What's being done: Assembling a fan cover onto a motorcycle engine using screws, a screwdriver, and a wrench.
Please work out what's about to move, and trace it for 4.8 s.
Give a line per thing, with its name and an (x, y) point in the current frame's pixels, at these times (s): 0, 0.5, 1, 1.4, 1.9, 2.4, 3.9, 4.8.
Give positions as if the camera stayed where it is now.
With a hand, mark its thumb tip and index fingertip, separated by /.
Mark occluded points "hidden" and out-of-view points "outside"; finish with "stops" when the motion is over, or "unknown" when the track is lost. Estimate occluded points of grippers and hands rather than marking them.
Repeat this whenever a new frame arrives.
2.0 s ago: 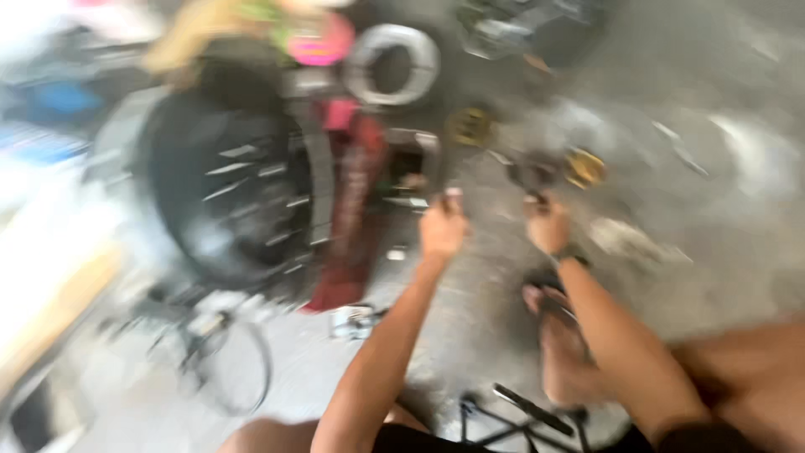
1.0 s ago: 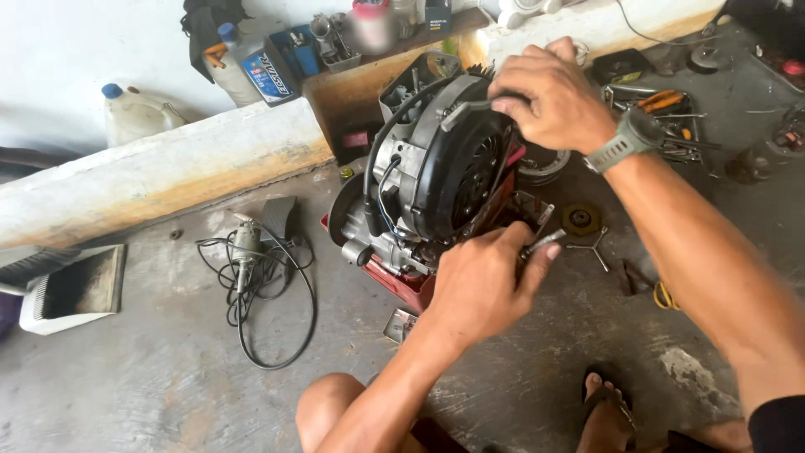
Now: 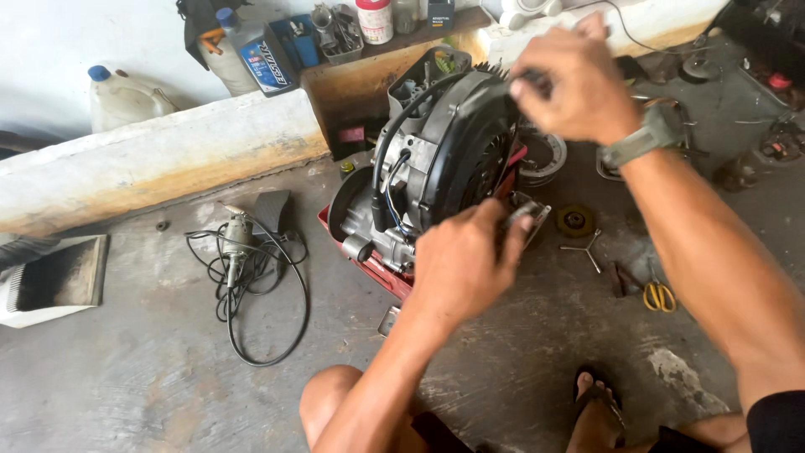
dark metal wrench: (518, 84) (514, 92) (526, 77) (513, 95) (501, 112) (500, 109) (517, 101) (514, 112)
yellow-handled screwdriver: (508, 220) (447, 194) (441, 188) (438, 188) (440, 187) (434, 183) (417, 184) (390, 176)
left hand: (526, 219)/(502, 237) (460, 194)/(440, 203) (450, 190)/(430, 201) (447, 189)/(427, 200) (447, 185)/(428, 196) (443, 182)/(424, 198) (425, 172)/(414, 191) (396, 158)/(409, 162)
right hand: (518, 76)/(517, 82) (514, 93)/(513, 94) (520, 82)/(518, 83) (519, 95)/(522, 93) (510, 99)/(507, 105) (509, 99)/(508, 103) (519, 93)/(525, 99) (505, 111)/(512, 121)

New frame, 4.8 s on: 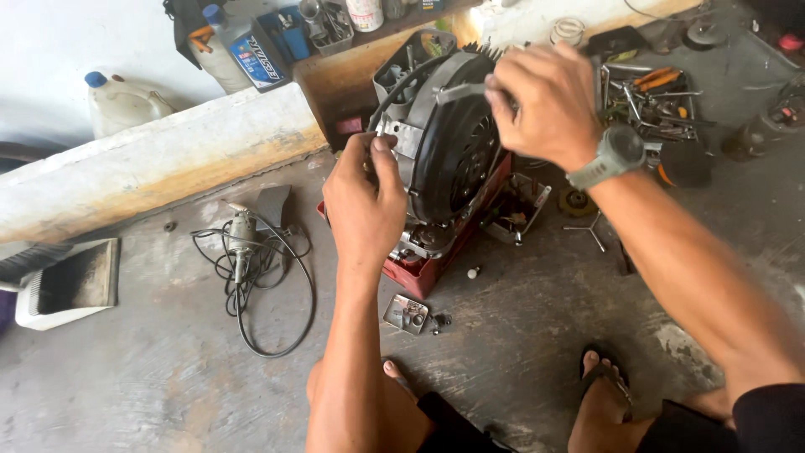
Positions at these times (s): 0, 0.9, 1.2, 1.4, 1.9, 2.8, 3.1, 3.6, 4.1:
dark metal wrench: (485, 88) (479, 95) (478, 89) (486, 82) (597, 162) (522, 279) (517, 279) (521, 293) (507, 278)
yellow-handled screwdriver: (372, 161) (373, 164) (375, 164) (380, 162) (389, 162) (495, 281) (489, 282) (488, 273) (485, 283)
left hand: (376, 143)/(392, 146) (378, 146)/(397, 153) (380, 146)/(399, 152) (385, 147)/(403, 153) (379, 159)/(410, 146) (504, 290)/(490, 290) (496, 288)/(485, 287) (497, 280)/(490, 278) (498, 295)/(494, 296)
right hand: (491, 90)/(498, 99) (482, 89)/(484, 95) (484, 80)/(489, 90) (483, 78)/(491, 85) (576, 150)/(579, 152) (511, 287)/(515, 289) (508, 292)/(511, 292) (513, 258)/(511, 259) (509, 300)/(511, 297)

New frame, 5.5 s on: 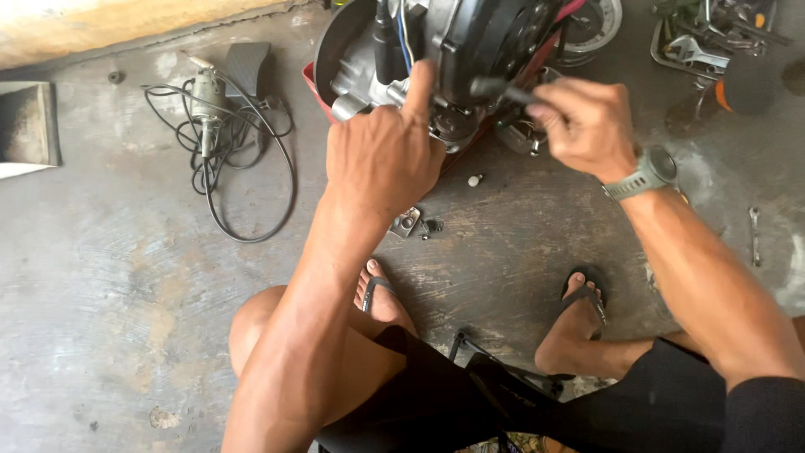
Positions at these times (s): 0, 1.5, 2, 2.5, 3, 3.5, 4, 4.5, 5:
dark metal wrench: (522, 97) (508, 89) (500, 133) (565, 123) (544, 217) (542, 233) stops
yellow-handled screwdriver: hidden hidden hidden hidden (538, 188) (533, 157) (520, 103) (499, 85) (502, 75)
left hand: (423, 137)/(420, 68) (406, 122)/(401, 89) (429, 127)/(419, 89) (518, 204)/(540, 137) (541, 197)/(535, 190) (547, 147)/(545, 145) (504, 73)/(515, 60) (472, 57)/(487, 45) (468, 53)/(476, 51)
right hand: (550, 98)/(534, 103) (513, 115)/(509, 131) (495, 136)/(494, 149) (548, 147)/(538, 146) (537, 225)/(538, 224) (571, 168)/(572, 165) (516, 108)/(530, 72) (501, 88)/(500, 59) (496, 84)/(505, 49)

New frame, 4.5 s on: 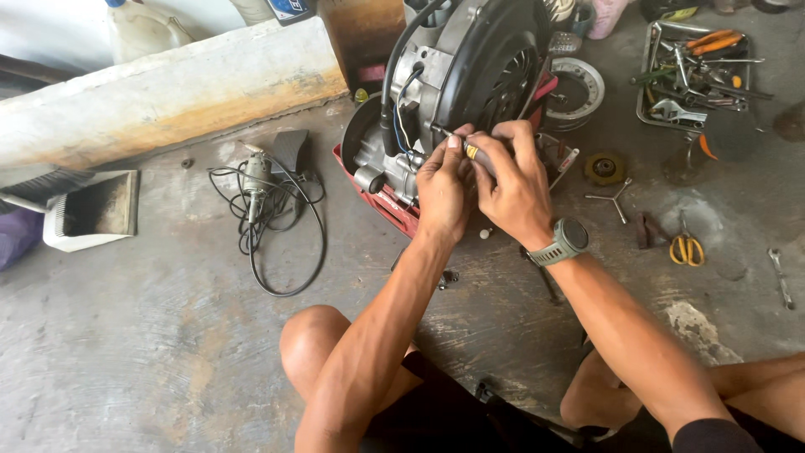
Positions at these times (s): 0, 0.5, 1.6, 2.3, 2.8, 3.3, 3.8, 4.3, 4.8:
left hand: (456, 137)/(468, 127) (454, 134)/(462, 132) (450, 131)/(452, 133) stops
right hand: (476, 156)/(471, 138) (472, 154)/(475, 131) (471, 147)/(477, 133) (468, 150)/(475, 135) (464, 144)/(469, 132) (465, 139)/(468, 134) (468, 144)/(476, 129) stops

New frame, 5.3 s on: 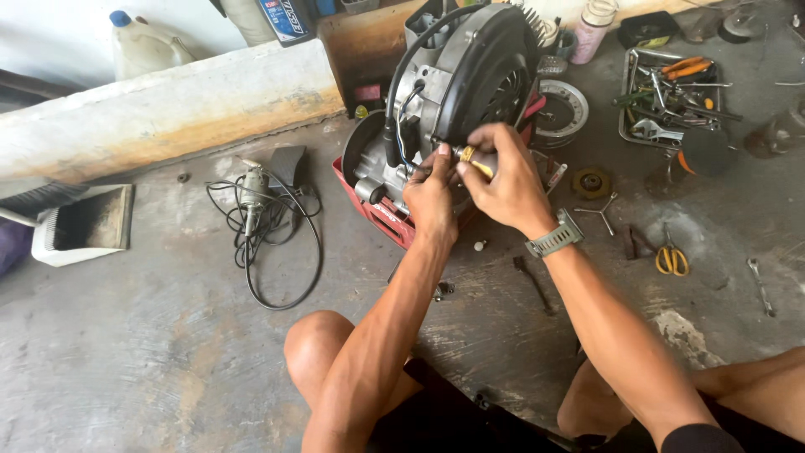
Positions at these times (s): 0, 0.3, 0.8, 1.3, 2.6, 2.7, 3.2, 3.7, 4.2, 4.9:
left hand: (444, 141)/(443, 147) (445, 140)/(446, 145) (446, 141)/(447, 148) (439, 148)/(449, 149) (442, 177)/(441, 165) (441, 174)/(436, 158) (451, 175)/(441, 150) (455, 176)/(444, 149) (459, 168)/(455, 153) (454, 172)/(449, 146)
right hand: (462, 153)/(469, 134) (466, 149)/(468, 139) (469, 152)/(470, 146) (462, 156)/(473, 129) (463, 164)/(476, 138) (466, 163)/(475, 142) (463, 154)/(469, 148) (470, 153)/(478, 151) (470, 154)/(476, 151) (464, 152)/(473, 147)

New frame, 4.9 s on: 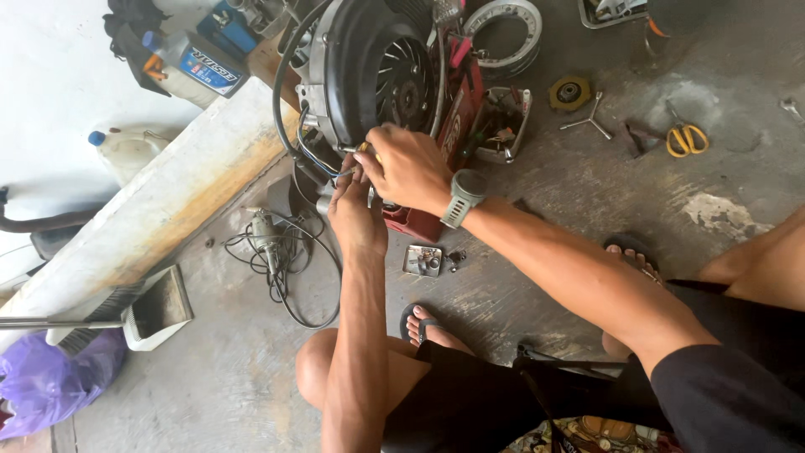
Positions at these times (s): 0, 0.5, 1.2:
yellow-handled screwdriver: (366, 148) (461, 152) (533, 102)
left hand: (364, 177)/(354, 152) (423, 186)/(428, 177) (492, 164)/(494, 160)
right hand: (361, 157)/(371, 146) (453, 152)/(460, 143) (525, 113)/(535, 88)

